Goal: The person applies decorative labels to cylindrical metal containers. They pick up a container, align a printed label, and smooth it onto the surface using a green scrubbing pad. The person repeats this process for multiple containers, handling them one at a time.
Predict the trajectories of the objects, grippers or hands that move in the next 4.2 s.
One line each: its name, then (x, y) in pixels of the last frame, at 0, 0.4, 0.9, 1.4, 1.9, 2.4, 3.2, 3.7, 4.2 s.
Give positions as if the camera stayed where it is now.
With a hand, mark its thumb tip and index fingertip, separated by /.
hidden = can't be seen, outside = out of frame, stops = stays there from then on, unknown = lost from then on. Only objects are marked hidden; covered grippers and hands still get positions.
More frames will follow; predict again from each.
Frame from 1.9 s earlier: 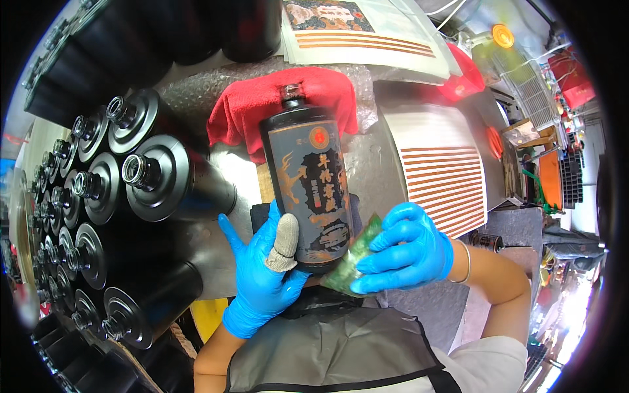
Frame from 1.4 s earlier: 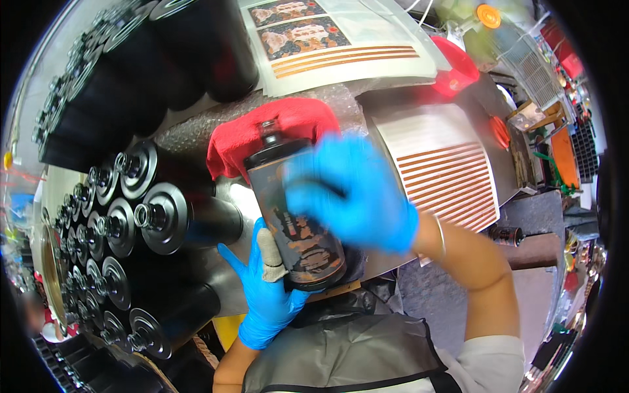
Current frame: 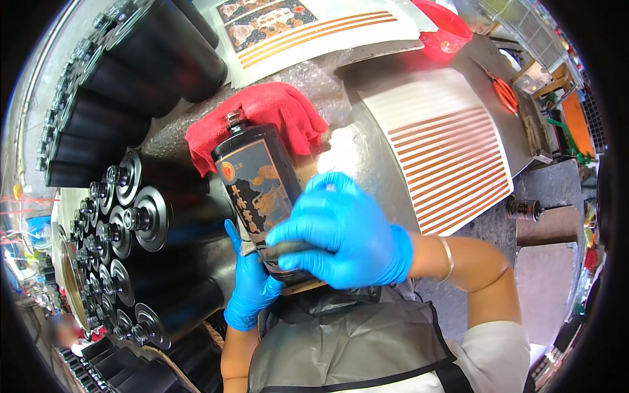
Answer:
black bottle with decorative label: (259, 195) (264, 200) (272, 199) (265, 193) (272, 202) (275, 200) (277, 198) (283, 202) (282, 204)
green smoothing pad: (293, 249) (302, 137) (341, 186) (339, 173) (333, 269) (286, 210) (388, 231) (453, 130) (426, 116)
copper decal strip: (434, 117) (434, 117) (434, 117) (434, 117) (434, 117) (434, 117) (434, 117) (434, 117) (407, 129)
left hand: (286, 261)/(253, 221) (288, 256)/(267, 223) (319, 259)/(267, 202) (316, 261)/(296, 218) (292, 262)/(245, 222) (305, 257)/(251, 218) (308, 262)/(262, 208) (300, 254)/(269, 215) (304, 257)/(270, 217)
right hand: (289, 252)/(275, 228) (312, 149)/(300, 136) (347, 182)/(340, 168) (338, 166)/(337, 153) (350, 280)/(346, 274) (303, 243)/(290, 228) (396, 224)/(380, 231) (415, 131)/(391, 123) (393, 137)/(386, 131)

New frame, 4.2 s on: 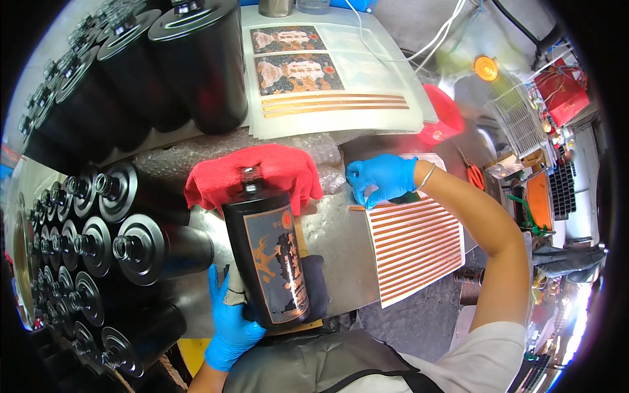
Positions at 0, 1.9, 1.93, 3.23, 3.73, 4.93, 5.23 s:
black bottle with decorative label: (267, 255) (274, 220) (274, 220) (274, 220) (274, 220) (267, 234) (267, 241)
green smoothing pad: (405, 197) hidden hidden (324, 246) (330, 245) stops
copper decal strip: (385, 204) (320, 238) (321, 240) (267, 208) (271, 208) (277, 211) (280, 210)
left hand: (277, 305)/(252, 264) (268, 234)/(204, 175) (269, 232)/(204, 176) (234, 216)/(169, 179) (243, 215)/(170, 177) (264, 216)/(201, 177) (266, 212)/(202, 179)
right hand: (372, 210)/(367, 203) (366, 236)/(354, 224) (370, 238)/(359, 224) (288, 204)/(292, 203) (294, 206)/(297, 201) (297, 203)/(298, 198) (299, 202)/(299, 199)

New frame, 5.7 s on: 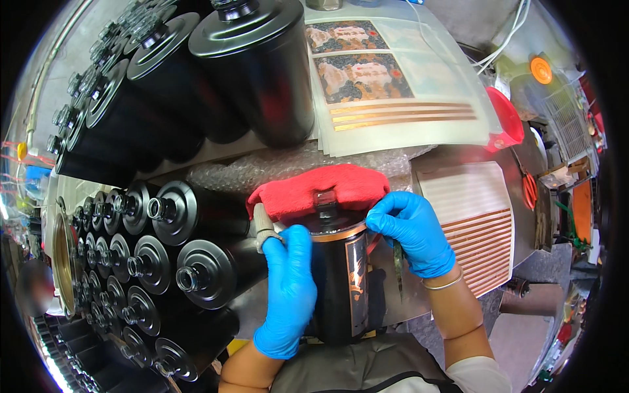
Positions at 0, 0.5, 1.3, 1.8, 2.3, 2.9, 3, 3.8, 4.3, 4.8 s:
black bottle with decorative label: (337, 277) (335, 267) (343, 269) (336, 272) (345, 270) (354, 267) (330, 260) (338, 273) (347, 270) (352, 271)
green smoothing pad: (398, 265) (394, 267) (399, 268) (398, 276) (400, 272) (392, 278) (392, 278) (383, 281) (388, 282) (390, 282)
copper decal strip: (340, 235) (338, 236) (347, 233) (335, 236) (351, 231) (349, 231) (325, 237) (328, 236) (339, 235) (349, 230)
left hand: (297, 228)/(277, 209) (345, 275)/(259, 228) (345, 280)/(314, 224) (363, 290)/(291, 231) (355, 283)/(338, 226) (360, 281)/(322, 225) (368, 280)/(334, 222) (363, 286)/(286, 226) (366, 279)/(302, 227) (364, 276)/(318, 219)
right hand: (368, 220)/(368, 216) (367, 226)/(373, 218) (371, 226)/(377, 220) (367, 234)/(374, 226) (375, 223)/(377, 216) (369, 226)/(371, 219) (370, 224)/(372, 217) (356, 229)/(364, 221) (364, 229)/(367, 222) (367, 227)/(367, 219)

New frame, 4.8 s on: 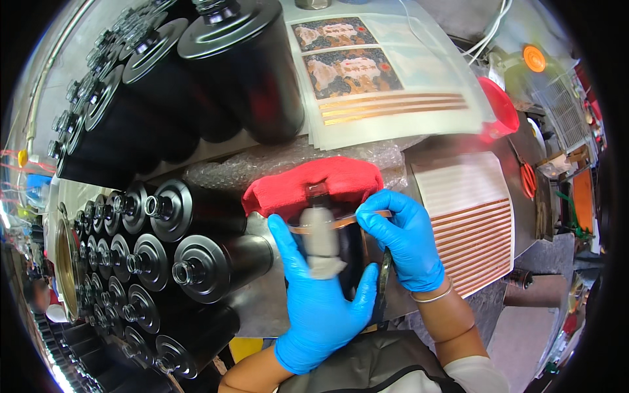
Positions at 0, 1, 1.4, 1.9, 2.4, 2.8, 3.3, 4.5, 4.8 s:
black bottle with decorative label: (345, 261) (319, 256) (330, 267) (324, 268) (328, 267) (328, 268) (333, 266) (329, 264) (332, 252)
green smoothing pad: (385, 273) (385, 274) (375, 279) (380, 275) (375, 285) (374, 288) (375, 286) (348, 196) (357, 191)
copper decal strip: (342, 222) (314, 228) (322, 227) (320, 228) (332, 224) (328, 223) (326, 225) (313, 221) (317, 214)
left hand: (360, 269)/(310, 210) (361, 268)/(331, 211) (354, 274)/(285, 221) (337, 276)/(277, 224) (308, 222)/(296, 209) (292, 218)/(301, 216) (325, 242)/(297, 213) (343, 327)/(353, 310) (360, 314)/(383, 300)
right hand: (360, 218)/(360, 211) (360, 218)/(357, 210) (349, 222)/(349, 216) (348, 282)/(360, 273) (340, 300)/(354, 286) (337, 298)/(353, 285) (338, 300)/(354, 286) (347, 188)/(359, 176) (361, 182)/(368, 173)

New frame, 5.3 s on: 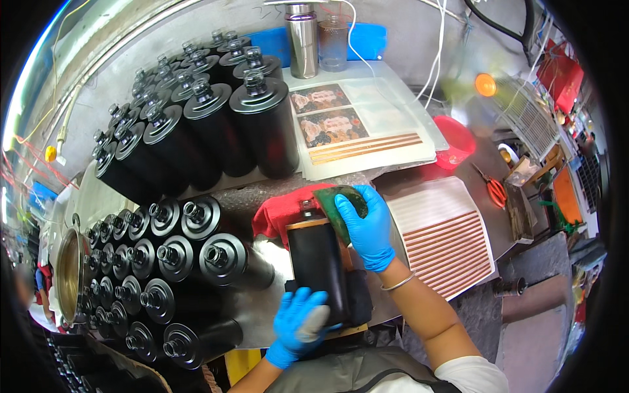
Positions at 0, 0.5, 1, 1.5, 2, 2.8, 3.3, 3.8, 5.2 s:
green smoothing pad: (338, 206) (352, 205) (450, 231) (431, 225) (410, 313) (381, 322) (384, 330) stops
copper decal strip: (308, 224) (314, 221) (312, 223) (314, 223) (312, 219) (314, 214) (314, 214) (313, 211) (311, 207)
copper decal strip: (440, 222) (440, 222) (440, 222) (414, 227) (382, 287) (340, 319) (339, 319) (340, 319) (351, 313)
left hand: (330, 319)/(329, 294) (322, 314)/(300, 283) (327, 319)/(301, 285) (324, 316)/(301, 283) (327, 318)/(298, 285) (322, 327)/(291, 299) (318, 325)/(273, 301) (344, 323)/(296, 290) (344, 316)/(299, 281)
right hand: (338, 199)/(345, 194) (361, 194)/(356, 190) (420, 232)/(402, 224) (400, 229)/(397, 224) (369, 308)/(363, 302) (352, 319)/(356, 314) (355, 312)/(358, 309) stops

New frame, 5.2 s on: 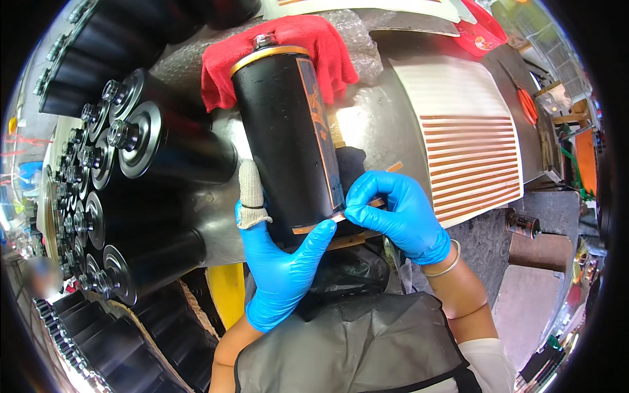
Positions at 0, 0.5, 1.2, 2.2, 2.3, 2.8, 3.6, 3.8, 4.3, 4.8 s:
black bottle with decorative label: (289, 140) (288, 140) (285, 138) (285, 138) (285, 139) (285, 138) (283, 136) (284, 135) (282, 138) (277, 136)
green smoothing pad: (391, 251) (392, 252) (388, 252) (387, 254) (386, 255) (377, 207) stops
copper decal strip: (336, 219) (327, 221) (318, 223) (314, 222) (326, 219) (310, 225) (312, 222) (316, 221) (312, 224) (310, 225)
left hand: (327, 222)/(255, 165) (303, 220)/(250, 167) (283, 221)/(235, 175) (284, 226)/(270, 220) (303, 221)/(278, 212) (306, 217)/(201, 183) (284, 228)/(273, 223) (287, 224)/(279, 219) (325, 215)/(237, 174) (290, 226)/(262, 207)
right hand: (351, 213)/(350, 210) (349, 214)/(352, 212) (346, 215)/(348, 212) (345, 213)/(349, 208) (345, 215)/(348, 207) (341, 219)/(357, 205) (346, 213)/(358, 205) (348, 208)/(359, 200) (345, 207)/(356, 201) (344, 212)/(357, 206)

